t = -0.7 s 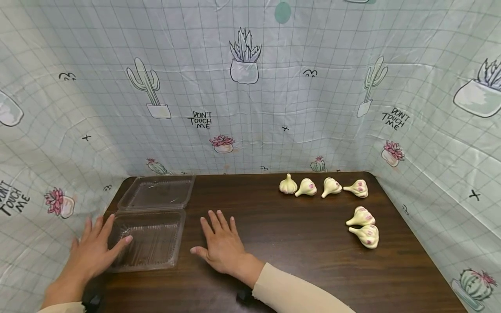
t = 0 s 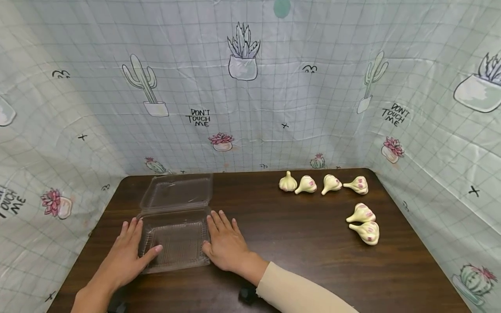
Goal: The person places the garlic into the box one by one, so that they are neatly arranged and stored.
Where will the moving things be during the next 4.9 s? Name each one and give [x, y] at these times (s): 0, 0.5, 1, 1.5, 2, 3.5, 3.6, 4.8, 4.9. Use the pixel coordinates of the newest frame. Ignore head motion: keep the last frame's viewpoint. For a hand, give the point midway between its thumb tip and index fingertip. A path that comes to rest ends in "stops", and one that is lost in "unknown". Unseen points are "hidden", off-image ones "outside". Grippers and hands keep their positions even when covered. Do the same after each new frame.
clear plastic clamshell box: [177, 221] [200, 219] [223, 217] [242, 214] stops
left hand: [154, 231] [179, 231] [203, 229] unknown
right hand: [209, 227] [234, 222] [259, 222] [278, 221] [280, 220] [279, 218] [279, 218] [361, 224] [363, 227]

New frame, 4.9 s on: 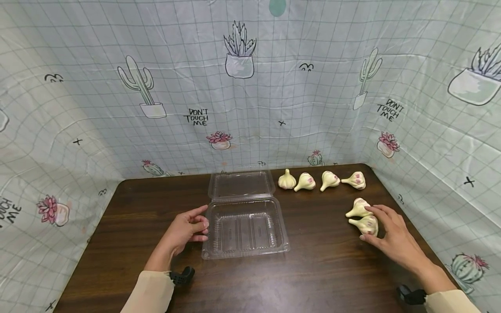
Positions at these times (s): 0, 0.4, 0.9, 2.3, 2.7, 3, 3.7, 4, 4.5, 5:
white garlic bulb: [367, 225] [367, 227] [363, 226] [348, 221] [342, 217] [331, 213] [296, 203] [275, 199] [241, 206] [228, 218]
right hand: [362, 221] [363, 223] [361, 225] [342, 218] [336, 217] [330, 212] [298, 198] [277, 194] [243, 199] [229, 210]

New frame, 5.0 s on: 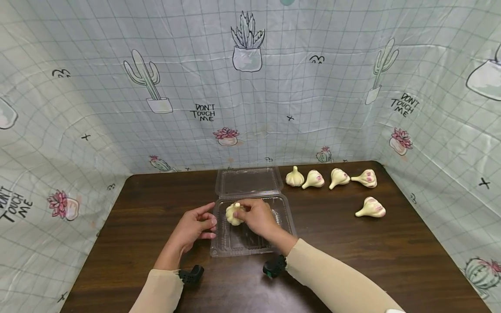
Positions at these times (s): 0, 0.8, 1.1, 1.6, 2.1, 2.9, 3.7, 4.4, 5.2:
white garlic bulb: [372, 208] [372, 208] [372, 208] [372, 208] [372, 208] [372, 208] [372, 208] [371, 207] [366, 200]
right hand: [236, 207] [234, 212] [233, 211] [234, 211] [254, 201] [335, 198] [370, 207] [367, 206] [357, 203]

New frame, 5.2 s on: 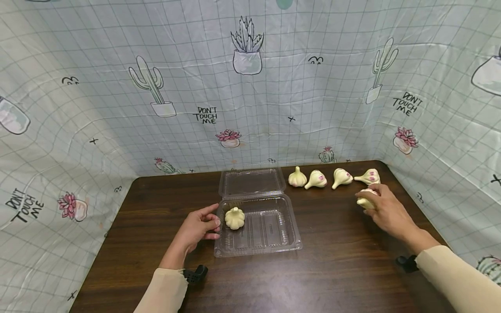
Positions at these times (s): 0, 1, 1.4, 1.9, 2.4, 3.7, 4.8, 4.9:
white garlic bulb: [367, 199] [335, 196] [313, 198] [293, 195] [279, 197] [256, 214] stops
right hand: [360, 203] [333, 194] [317, 192] [297, 191] [282, 192] [257, 207] stops

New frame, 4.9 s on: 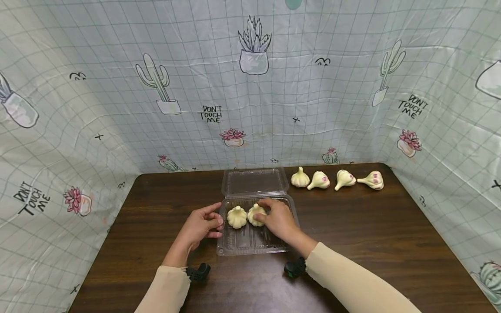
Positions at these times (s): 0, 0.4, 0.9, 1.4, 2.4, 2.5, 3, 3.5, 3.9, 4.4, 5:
right hand: [257, 208] [260, 202] [287, 182] [326, 173] [367, 175] [368, 176] [371, 179] [376, 180] [373, 181] [375, 177] [367, 182]

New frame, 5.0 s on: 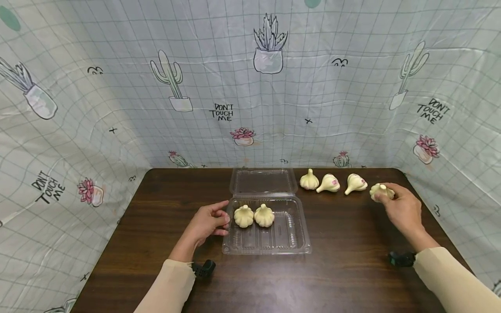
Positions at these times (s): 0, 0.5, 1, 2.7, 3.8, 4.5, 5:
white garlic bulb: [380, 193] [362, 195] [342, 197] [285, 215] stops
right hand: [380, 188] [363, 190] [344, 191] [286, 210] [286, 209] [296, 200] [328, 191]

